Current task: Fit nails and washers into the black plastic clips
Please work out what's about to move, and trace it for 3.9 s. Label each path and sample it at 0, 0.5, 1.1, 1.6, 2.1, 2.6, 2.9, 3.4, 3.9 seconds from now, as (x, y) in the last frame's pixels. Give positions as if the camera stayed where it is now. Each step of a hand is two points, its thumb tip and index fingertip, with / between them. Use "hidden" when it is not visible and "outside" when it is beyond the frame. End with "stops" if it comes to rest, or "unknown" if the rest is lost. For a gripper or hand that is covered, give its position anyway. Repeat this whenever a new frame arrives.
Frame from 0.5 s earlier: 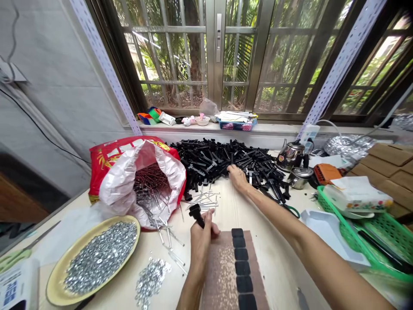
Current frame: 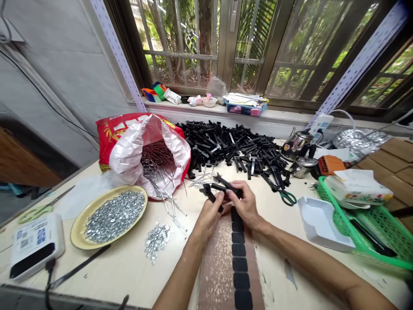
bunch of black plastic clips: (212, 196) (212, 200) (206, 196) (205, 193) (224, 202) (205, 189) (204, 192) (178, 218) (184, 258)
left hand: (223, 191)/(228, 190) (217, 191)/(222, 199) (221, 190)/(227, 196) (219, 189)/(218, 188) (228, 201)/(226, 185) (219, 190)/(219, 184) (221, 196)/(217, 186) (201, 218)/(198, 213) (210, 268)/(204, 250)
right hand: (231, 190)/(232, 186) (242, 179)/(241, 177) (232, 195)/(234, 190) (229, 178)/(224, 177) (233, 181)/(231, 185) (253, 166)/(256, 163) (258, 169)/(261, 168) (243, 200)/(234, 198) (200, 252)/(188, 258)

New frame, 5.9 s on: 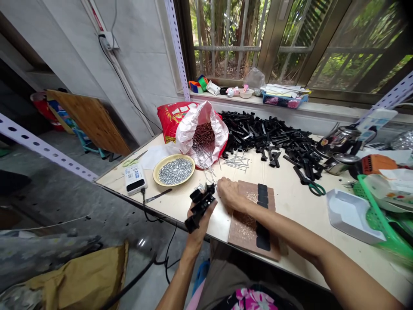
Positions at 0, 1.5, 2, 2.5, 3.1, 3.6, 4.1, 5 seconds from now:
bunch of black plastic clips: hidden (204, 193) (210, 191) (182, 192) (202, 188) (207, 182) (197, 181) (218, 181)
long metal nail: hidden (227, 170) (218, 176) hidden hidden hidden hidden hidden
right hand: (221, 188)/(219, 188) (239, 168)/(237, 169) (224, 178)/(224, 180) (220, 176)/(221, 179) (231, 160)/(227, 160) (221, 171)/(214, 155) (213, 169)/(213, 173) (218, 171)/(216, 166)

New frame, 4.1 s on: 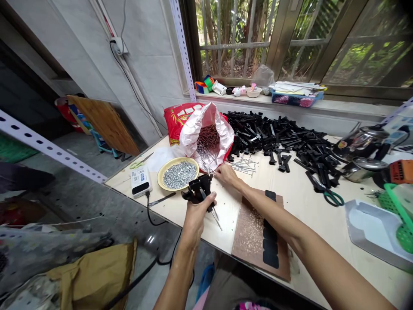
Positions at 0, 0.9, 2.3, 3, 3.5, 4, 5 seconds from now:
bunch of black plastic clips: (199, 189) (221, 191) (244, 177) (228, 185) hidden hidden hidden
black plastic clip with nail: hidden hidden hidden hidden hidden (270, 204) (273, 214)
left hand: (217, 197)/(213, 195) (237, 197)/(230, 196) (245, 179)/(242, 172) (231, 188)/(227, 190) (238, 187)/(242, 194) (216, 207)/(217, 207) (239, 207)/(236, 204)
right hand: (217, 174)/(218, 178) (221, 182)/(218, 176) (240, 182)/(240, 172) (232, 186)/(232, 180) (239, 221)/(229, 222) (264, 203)/(255, 194) (254, 212)/(244, 205)

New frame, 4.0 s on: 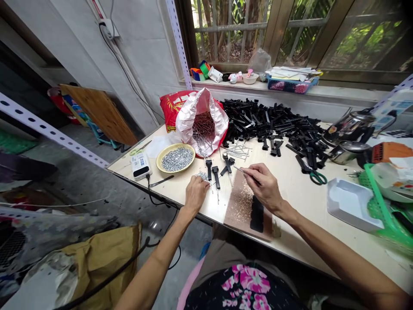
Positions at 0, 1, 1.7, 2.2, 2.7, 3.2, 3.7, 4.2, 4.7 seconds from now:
black plastic clip with nail: (253, 177) (255, 185) (261, 191) (258, 193) (281, 187) (295, 199) (294, 199) hidden hidden
left hand: (209, 185)/(211, 186) (227, 180)/(225, 179) (231, 183)/(230, 181) (234, 182)/(232, 181) (244, 188)/(240, 181) (246, 191)/(240, 181) (246, 189)/(239, 180) (249, 190)/(244, 178) (217, 194)/(216, 189)
right hand: (248, 176)/(240, 168) (239, 184)/(231, 179) (241, 186)/(243, 187) (240, 186)/(242, 189) (262, 183)/(258, 181) (268, 197)/(265, 197) (269, 194)/(266, 197) (373, 272)/(358, 266) (257, 195)/(251, 196)

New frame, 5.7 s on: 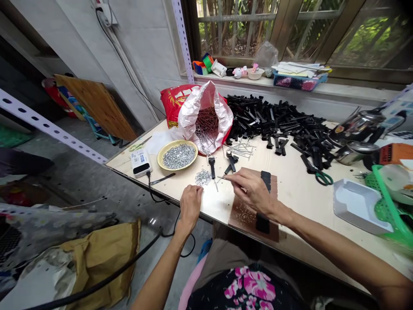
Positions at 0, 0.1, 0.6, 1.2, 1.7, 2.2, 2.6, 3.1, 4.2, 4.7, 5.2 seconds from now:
black plastic clip with nail: (240, 182) (241, 188) (261, 193) (268, 199) (271, 199) (272, 198) (270, 199) (273, 198) (300, 185) (296, 194) (296, 202)
left hand: (203, 189)/(204, 190) (208, 187)/(207, 189) (232, 184)/(228, 184) (243, 185)/(239, 186) (247, 187)/(243, 188) (251, 187)/(247, 186) (253, 187)/(248, 188) (252, 188)/(248, 189) (250, 188)/(243, 178) stops
right hand: (235, 185)/(224, 179) (233, 190)/(223, 184) (244, 191)/(238, 188) (252, 192)/(253, 194) (254, 193)/(254, 194) (256, 191)/(257, 193) (256, 191)/(258, 195) (256, 193)/(257, 194) (277, 190)/(273, 194) (277, 191)/(273, 193) (274, 200)/(271, 202)

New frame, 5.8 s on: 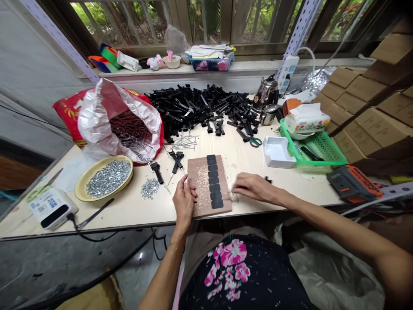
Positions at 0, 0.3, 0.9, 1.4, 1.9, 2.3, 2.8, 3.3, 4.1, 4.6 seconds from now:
black plastic clip with nail: (176, 159) (176, 159) (173, 158) (180, 158) (189, 179) (190, 185) (189, 187) (201, 185) (202, 184) (205, 184)
left hand: (189, 181)/(188, 175) (187, 183)/(187, 177) (134, 207)/(138, 203) (145, 205)/(147, 203) (147, 203)/(148, 202) (144, 202)/(146, 205) (150, 192)/(152, 191) (162, 188)/(163, 188) (168, 186)/(168, 185) (168, 186)/(169, 186)
right hand: (237, 193)/(237, 194) (295, 224)/(293, 227) (177, 171)/(176, 174) (173, 176)/(175, 178) (176, 183)/(167, 182) (175, 191)/(168, 190) (166, 194)/(161, 193) (174, 189)/(178, 190) (178, 186)/(183, 188) (178, 189)/(179, 187)

